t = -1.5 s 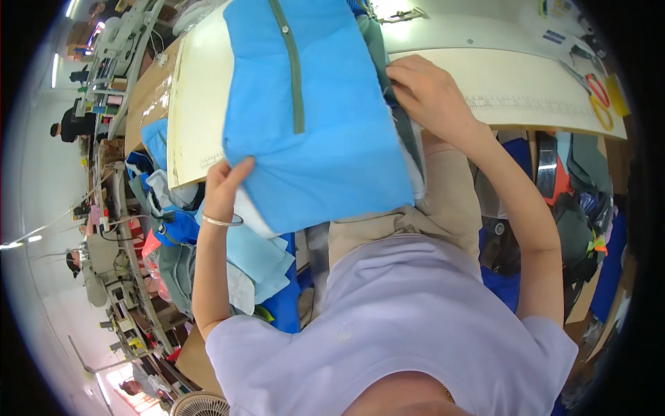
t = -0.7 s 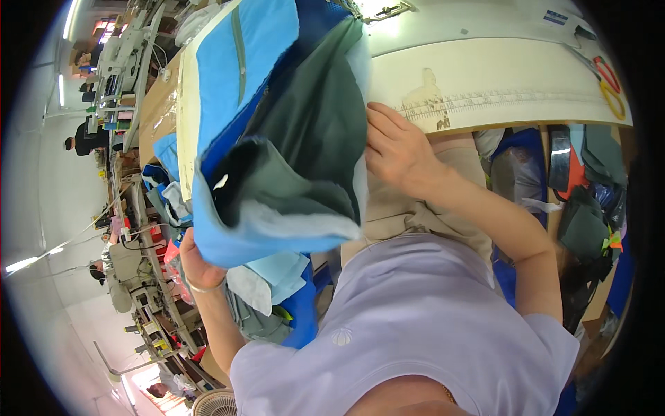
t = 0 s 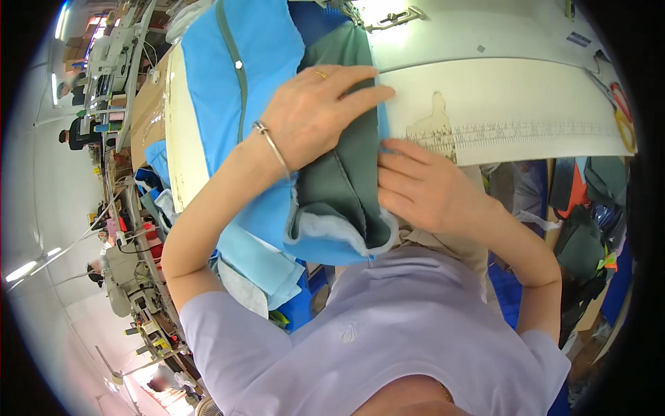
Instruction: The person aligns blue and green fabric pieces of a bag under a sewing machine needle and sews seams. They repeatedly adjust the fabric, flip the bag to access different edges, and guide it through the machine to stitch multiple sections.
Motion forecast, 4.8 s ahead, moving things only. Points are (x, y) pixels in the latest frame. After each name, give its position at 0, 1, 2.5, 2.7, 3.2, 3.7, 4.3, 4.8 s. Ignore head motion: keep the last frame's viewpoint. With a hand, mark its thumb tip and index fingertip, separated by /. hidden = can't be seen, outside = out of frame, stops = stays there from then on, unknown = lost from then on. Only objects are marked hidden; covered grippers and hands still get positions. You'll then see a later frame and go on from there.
blue and green fabric bag: (270, 104) (280, 110) (293, 134) (280, 75) (283, 76) (279, 84) (283, 77) (296, 102)
left hand: (344, 101)/(380, 91) (362, 116)/(385, 99) (350, 73)/(378, 51) (349, 80)/(376, 57) (334, 107)/(374, 89) (340, 124)/(376, 114) (345, 113)/(379, 107) (292, 42)/(319, 25)
right hand: (391, 200)/(384, 189) (390, 206)/(387, 194) (403, 151)/(399, 140) (403, 143)/(400, 135) (403, 154)/(397, 137) (407, 179)/(403, 165) (412, 164)/(402, 148) (409, 106)/(391, 91)

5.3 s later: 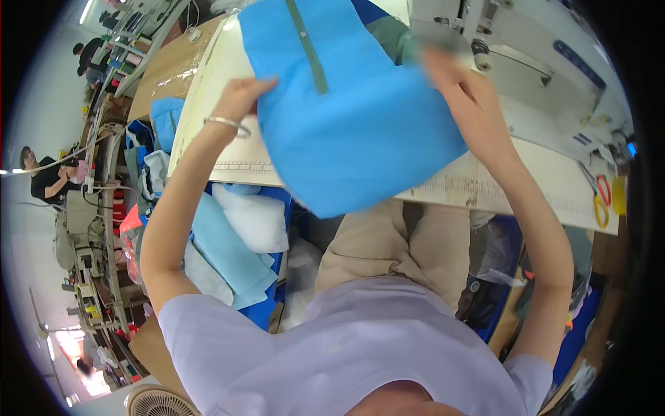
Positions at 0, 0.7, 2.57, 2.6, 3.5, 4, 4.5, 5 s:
blue and green fabric bag: (348, 104) (325, 148) (343, 177) (346, 174) (348, 132) (342, 128) (345, 115) (348, 115)
left hand: (269, 71)/(271, 86) (201, 203)/(196, 179) (401, 128)/(425, 137) (404, 124)/(427, 133) (394, 144)/(434, 136) (387, 149)/(432, 150) (386, 148)/(415, 151) (390, 153)/(426, 147)
right hand: (434, 70)/(426, 57) (372, 276)/(373, 266) (369, 317)/(364, 304) (370, 321)/(365, 308) (374, 328)/(370, 314) (429, 260)/(429, 244) (448, 212)/(446, 185) (439, 184)/(442, 167)

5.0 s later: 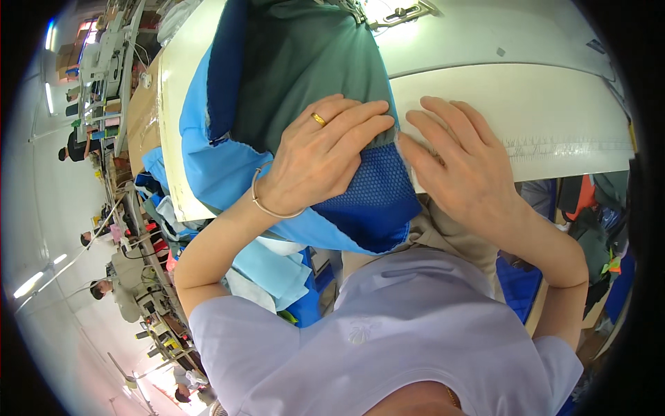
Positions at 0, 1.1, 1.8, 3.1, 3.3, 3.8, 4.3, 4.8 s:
blue and green fabric bag: (275, 125) (300, 144) (298, 183) (296, 149) (296, 135) (277, 136) (310, 176) (286, 125)
left hand: (347, 139)/(385, 120) (348, 81)/(374, 66) (335, 113)/(365, 85) (332, 73)/(360, 54) (335, 204)/(336, 191) (333, 150)/(369, 118) (334, 116)/(320, 87) (339, 155)/(385, 137)
right hand: (419, 158)/(414, 137) (419, 110)/(405, 87) (365, 269)/(388, 266) (399, 242)/(393, 226) (397, 254)/(389, 236) (396, 255)/(387, 242) (392, 256)/(383, 245) (371, 289)/(365, 270)

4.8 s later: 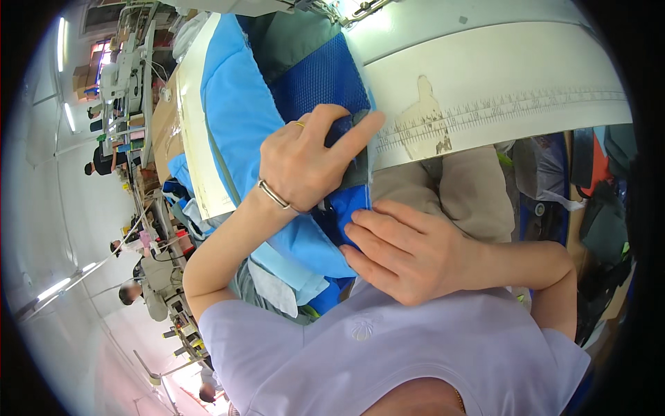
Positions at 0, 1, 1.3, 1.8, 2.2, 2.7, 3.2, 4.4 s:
blue and green fabric bag: (281, 116) (281, 114) (274, 115) (277, 116) (297, 129) (297, 150) (307, 142) (292, 117)
left hand: (333, 140)/(369, 118) (338, 144)/(341, 91) (331, 140)/(349, 91) (325, 150)/(352, 101) (311, 98)/(314, 53) (341, 76)/(348, 46) (345, 70)/(353, 44) (324, 157)/(338, 94)
right hand: (368, 262)/(360, 242) (372, 91)/(367, 77) (392, 128)/(385, 111) (397, 148)/(390, 130) (380, 78)/(368, 66) (390, 85)/(371, 66) (395, 77)/(376, 60) (403, 76)/(384, 62)

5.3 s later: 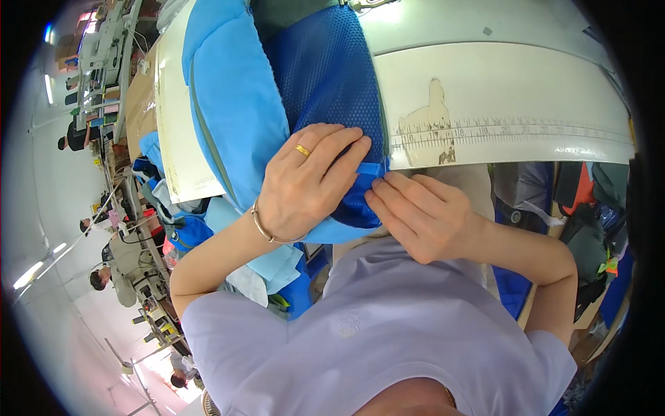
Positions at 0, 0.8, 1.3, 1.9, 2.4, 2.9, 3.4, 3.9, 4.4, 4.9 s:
blue and green fabric bag: (286, 114) (289, 107) (283, 106) (288, 96) (274, 66) (259, 37) (248, 29) (248, 31) (259, 32) (263, 37)
left hand: (343, 169)/(363, 139) (333, 164)/(347, 141) (339, 172)/(367, 135) (363, 176)/(383, 136) (364, 126)/(375, 84) (347, 57)/(357, 28) (332, 58)/(339, 37) (331, 50)/(338, 36) (322, 52)/(345, 33) (317, 68)/(347, 47)
right hand: (388, 214)/(381, 192) (368, 231)/(365, 207) (376, 223)/(369, 203) (395, 225)/(380, 201) (402, 169)/(381, 148) (385, 97)/(371, 83) (388, 128)/(375, 107) (391, 131)/(375, 111) (388, 129)/(378, 112) (388, 130)/(372, 110)

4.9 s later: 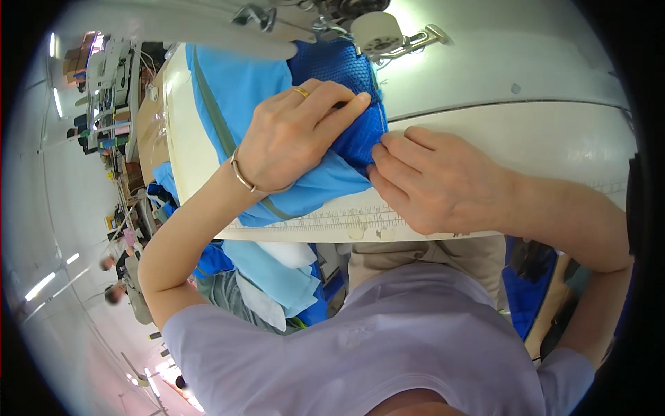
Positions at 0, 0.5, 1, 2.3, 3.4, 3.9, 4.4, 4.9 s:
blue and green fabric bag: (272, 88) (274, 94) (276, 87) (263, 86) (254, 76) (253, 68) (259, 69) (242, 55)
left hand: (333, 121)/(364, 99) (341, 123)/(370, 96) (349, 116)/(371, 94) (352, 75)/(365, 60) (340, 70)/(359, 65) (337, 61)/(361, 54) (344, 70)/(366, 65) (323, 57)/(337, 52)
right hand: (406, 188)/(391, 168) (406, 181)/(397, 166) (411, 182)/(396, 162) (408, 145)/(392, 124) (397, 124)/(385, 108) outside (420, 5)/outside (385, 101)/(370, 82)

